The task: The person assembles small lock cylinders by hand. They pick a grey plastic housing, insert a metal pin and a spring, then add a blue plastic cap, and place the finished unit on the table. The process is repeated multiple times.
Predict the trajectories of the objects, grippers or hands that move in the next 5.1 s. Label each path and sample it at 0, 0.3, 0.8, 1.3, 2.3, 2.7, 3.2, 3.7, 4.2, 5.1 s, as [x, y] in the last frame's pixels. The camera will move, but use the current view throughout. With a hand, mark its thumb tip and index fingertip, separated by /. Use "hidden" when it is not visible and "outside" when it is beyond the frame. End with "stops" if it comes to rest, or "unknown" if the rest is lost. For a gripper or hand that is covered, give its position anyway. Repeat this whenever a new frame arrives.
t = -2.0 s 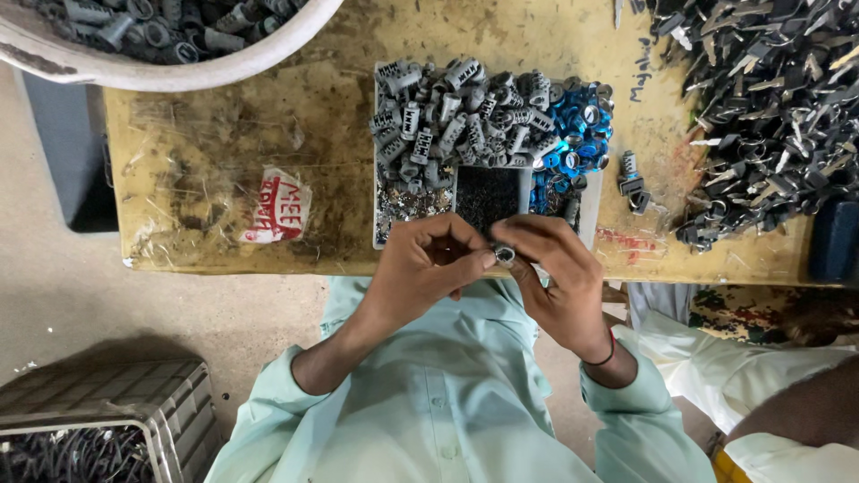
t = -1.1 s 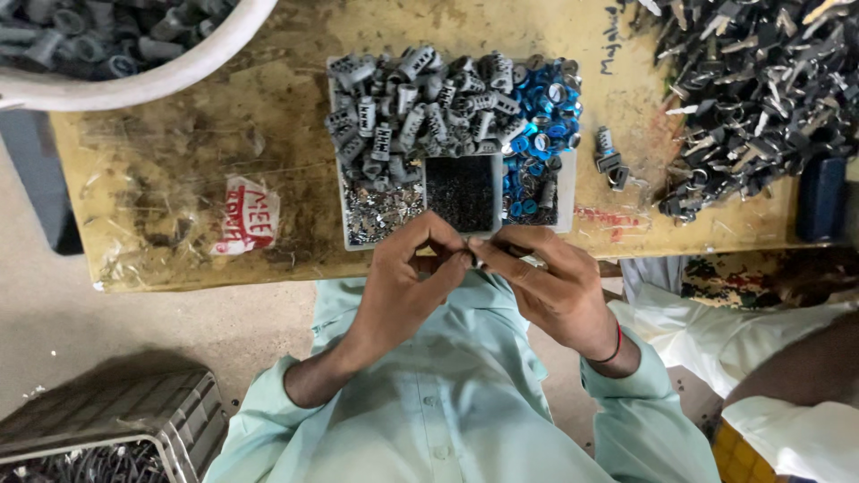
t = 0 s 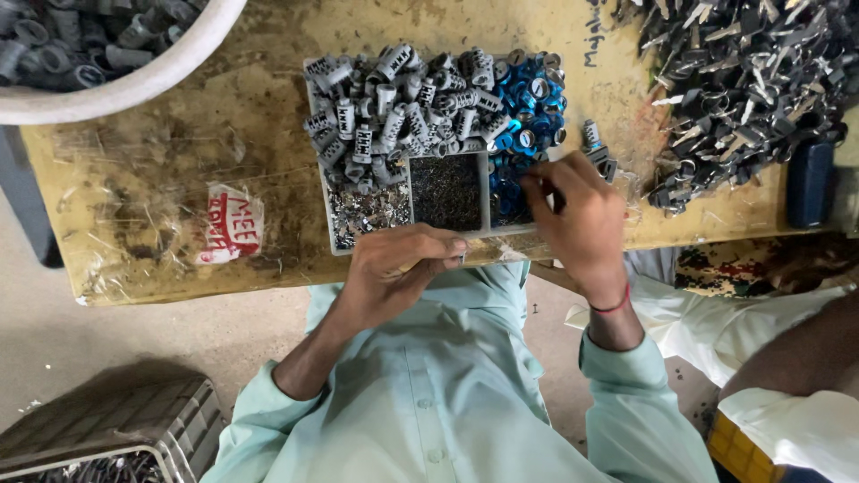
grey lock cylinder housing: [458, 256] [459, 263] [479, 260] [485, 269] [469, 250] [468, 242] [483, 246] [485, 244] hidden hidden
black keys with grey lock cylinder: [597, 149] [597, 149] [597, 149] [597, 149] [581, 202] [519, 222] [526, 228] [510, 222] [608, 111] hidden
left hand: [449, 259]/[458, 252] [450, 266]/[459, 256] [452, 284]/[464, 271] [489, 286]/[498, 258] [475, 256]/[477, 235] [467, 251]/[465, 230] [479, 262]/[477, 244] [484, 251]/[481, 231] [466, 254]/[469, 252] [377, 199]/[382, 177]
right hand: [527, 181]/[533, 172] [554, 184]/[561, 182] [498, 260]/[490, 250] [494, 264]/[473, 227] [563, 238]/[596, 213] [506, 237]/[553, 227] [507, 239]/[554, 233] [502, 233]/[528, 228] [571, 162]/[599, 125] [458, 185]/[455, 175]

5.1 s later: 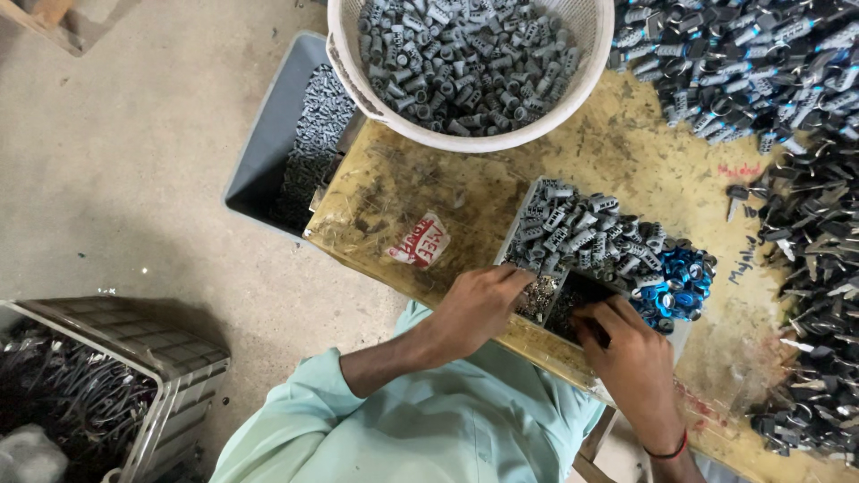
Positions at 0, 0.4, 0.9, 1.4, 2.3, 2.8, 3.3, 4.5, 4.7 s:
left hand: [511, 299]/[526, 285] [567, 326]/[573, 318] [563, 329]/[570, 318] [566, 328]/[569, 316] [573, 325]/[579, 315] [585, 330]/[593, 318] [583, 334]/[597, 326] [561, 359]/[567, 354] [559, 360]/[566, 355]
right hand: [583, 324]/[583, 316] [586, 329]/[590, 315] [576, 332]/[582, 311] [576, 328]/[582, 309] [596, 336]/[600, 326] [603, 336]/[611, 331] [598, 343]/[600, 334] [657, 361]/[666, 358] [668, 364]/[680, 355]

